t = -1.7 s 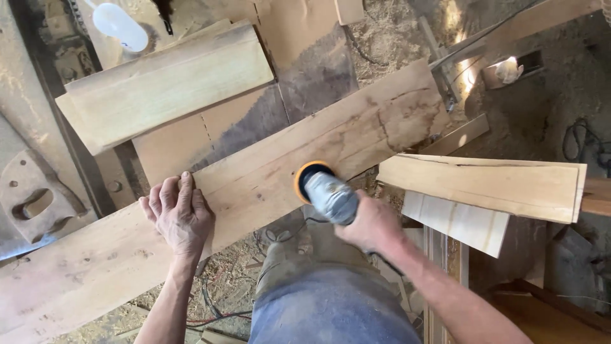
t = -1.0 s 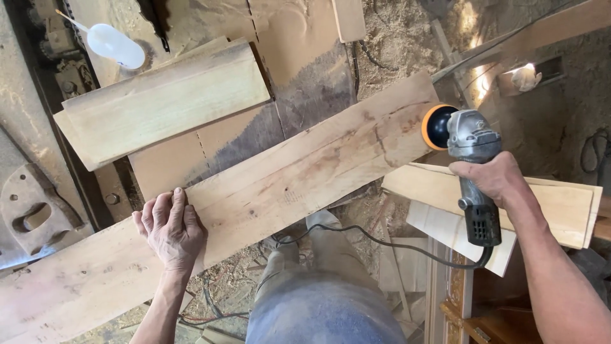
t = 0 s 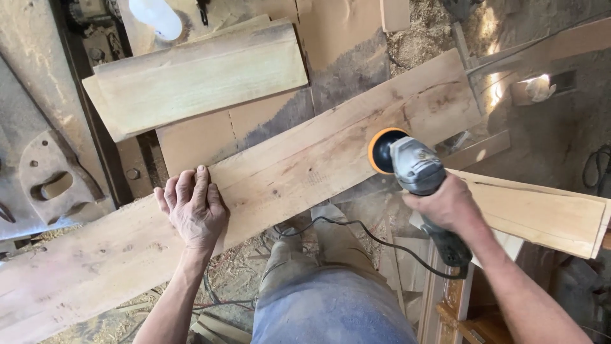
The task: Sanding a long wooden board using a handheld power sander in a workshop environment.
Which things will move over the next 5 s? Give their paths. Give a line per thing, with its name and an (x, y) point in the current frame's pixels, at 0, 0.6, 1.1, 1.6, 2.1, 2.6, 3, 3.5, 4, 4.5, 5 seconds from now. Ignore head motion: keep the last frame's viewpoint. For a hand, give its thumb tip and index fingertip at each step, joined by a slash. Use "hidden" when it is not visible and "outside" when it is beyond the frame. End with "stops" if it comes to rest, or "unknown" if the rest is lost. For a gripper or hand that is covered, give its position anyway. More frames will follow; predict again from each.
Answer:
handheld power sander with orange pad: (420, 177) (367, 198) (325, 207) (385, 184) (459, 129) (495, 63) (446, 87) (281, 165) (363, 144) (443, 105) (378, 126)
long wooden board: (242, 197) (234, 195) (225, 202) (241, 194) (241, 193) (241, 193) (238, 191) (232, 196) (230, 203) (239, 204) (232, 203)
left hand: (215, 185)/(206, 168) (212, 182)/(201, 165) (209, 183)/(199, 166) (212, 182)/(202, 164) (205, 182)/(201, 168) (204, 181)/(199, 168) (202, 180)/(198, 167) (205, 185)/(193, 169) (209, 195)/(199, 179) (203, 193)/(198, 180) (201, 191)/(192, 178)
right hand: (399, 203)/(421, 194) (354, 221)/(376, 202) (318, 232)/(338, 211) (367, 209)/(389, 192) (443, 148)/(451, 150) (474, 84)/(479, 81) (430, 112)/(437, 108) (277, 200)/(300, 182) (351, 172)/(374, 158) (427, 128)/(437, 123) (361, 156)/(378, 147)

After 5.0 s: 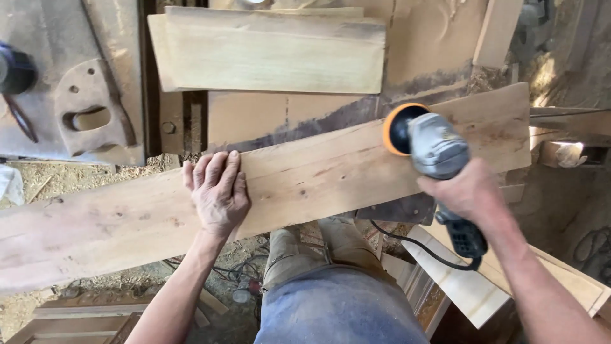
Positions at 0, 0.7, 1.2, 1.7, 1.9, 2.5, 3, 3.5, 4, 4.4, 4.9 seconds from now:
handheld power sander with orange pad: (442, 162) (402, 169) (450, 198) (459, 189) (408, 213) (278, 241) (443, 208) (375, 222) (394, 217) (308, 240) (406, 225)
long wooden board: (269, 191) (266, 194) (274, 194) (254, 194) (268, 192) (270, 186) (270, 185) (314, 177) stops
left hand: (241, 170)/(238, 154) (232, 171)/(234, 158) (265, 183)/(266, 155) (177, 194)/(151, 172) (175, 197)/(151, 184) (177, 190)/(159, 179) (177, 195)/(161, 177) (227, 185)/(208, 160) (228, 183)/(210, 167) stops
right hand: (414, 187)/(432, 181) (375, 203)/(397, 185) (428, 216)/(443, 219) (452, 219)/(463, 205) (382, 239)/(403, 219) (274, 270)/(301, 241) (418, 222)/(429, 217) (362, 251)/(379, 233) (369, 246)/(391, 228) (305, 268)/(330, 241) (373, 254)/(403, 241)

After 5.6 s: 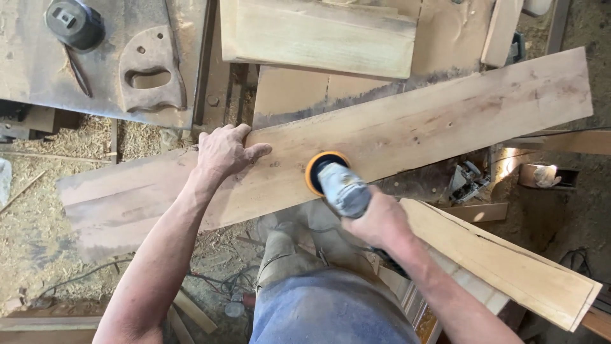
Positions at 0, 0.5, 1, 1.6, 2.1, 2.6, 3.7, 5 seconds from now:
handheld power sander with orange pad: (347, 194) (466, 181) (349, 201) (495, 180) (383, 201) (379, 208) (464, 163) (413, 184)
long wooden board: (339, 149) (346, 149) (344, 152) (347, 150) (365, 150) (368, 151) (400, 138) (409, 136)
left hand: (268, 147)/(250, 135) (268, 147)/(250, 135) (269, 146)/(249, 135) (271, 145)/(249, 122) (288, 154)/(259, 104) (187, 175)/(170, 168) (235, 164)/(214, 158) (251, 149)/(231, 139)
right hand: (341, 222)/(362, 203) (427, 193)/(451, 192) (338, 228)/(362, 209) (468, 188)/(480, 186) (371, 226)/(395, 210) (348, 228)/(372, 220) (440, 174)/(448, 170) (387, 205)/(405, 196)

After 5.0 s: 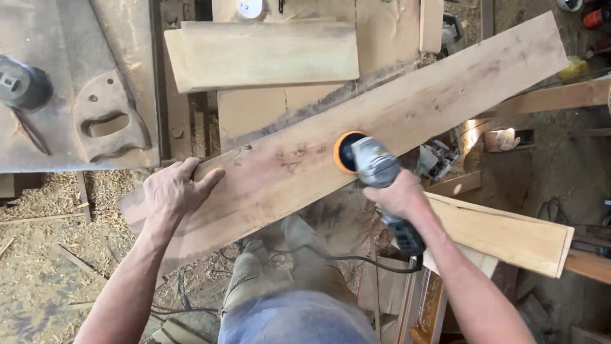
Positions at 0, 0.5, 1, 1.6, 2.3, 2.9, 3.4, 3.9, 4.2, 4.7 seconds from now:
handheld power sander with orange pad: (380, 175) (479, 125) (466, 137) (346, 186) (307, 200) (440, 133) (414, 114) (437, 109) (475, 105) (441, 137)
long wooden board: (368, 131) (375, 132) (375, 131) (357, 122) (362, 128) (374, 125) (375, 131) (365, 135) (362, 144) (375, 114)
left hand: (220, 174)/(199, 168) (215, 176)/(194, 168) (217, 177)/(198, 167) (217, 169)/(192, 179) (216, 167)/(199, 177) (217, 169)/(189, 184) (218, 172)/(189, 185) (211, 179)/(189, 176) (206, 184)/(188, 172) (229, 164)/(194, 137)
right hand: (360, 200)/(376, 188) (462, 138)/(467, 135) (452, 149)/(454, 149) (332, 210)/(347, 193) (295, 225)/(315, 207) (424, 147)/(430, 141) (402, 136)/(409, 134) (424, 124)/(434, 128) (462, 118)/(466, 116) (421, 157)/(418, 137)

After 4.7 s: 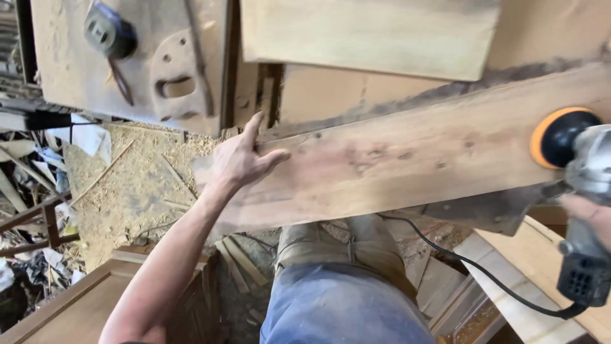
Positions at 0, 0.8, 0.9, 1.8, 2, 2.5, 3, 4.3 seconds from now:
handheld power sander with orange pad: (590, 186) (371, 231) (380, 230) (362, 188) (328, 171) (279, 168) (266, 172) (279, 159)
long wooden board: (492, 137) (421, 162) (423, 157) (491, 142) (484, 145) (439, 150) (467, 148) (468, 133)
left hand: (287, 154)/(261, 111) (214, 169)/(201, 172) (226, 165)/(213, 170) (267, 195)/(270, 197) (269, 196)/(271, 200) (267, 198)/(267, 201) (265, 200)/(265, 205) (275, 201)/(272, 202)
right hand: (539, 203)/(548, 172) (349, 244)/(357, 239) (357, 241)/(365, 234) (327, 205)/(362, 197) (300, 194)/(335, 184) (255, 190)/(294, 174) (245, 194)/(283, 177) (251, 186)/(288, 169)

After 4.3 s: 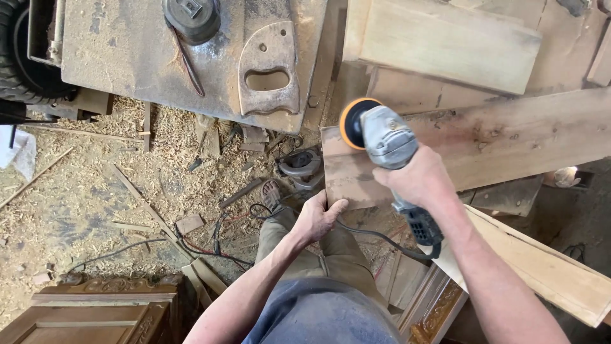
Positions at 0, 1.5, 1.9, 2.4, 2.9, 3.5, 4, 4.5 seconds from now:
handheld power sander with orange pad: (392, 153) (424, 202) (357, 210) (485, 211) (387, 209) (606, 194) (589, 239) (584, 303)
long wooden board: (567, 129) (574, 135) (577, 140) (586, 140) (552, 140) (527, 132) (541, 156) (563, 194)
left hand: (347, 200)/(338, 201) (324, 116)/(328, 116) (324, 115)/(332, 117) (325, 117)/(332, 116) (325, 122)/(324, 120) (322, 125)/(319, 124) unknown
right hand: (369, 180)/(390, 164) (409, 222)/(427, 203) (355, 236)/(374, 221) (453, 220)/(462, 216) (390, 238)/(405, 223) (590, 194)/(585, 197) (584, 233)/(578, 235) (599, 304)/(586, 280)

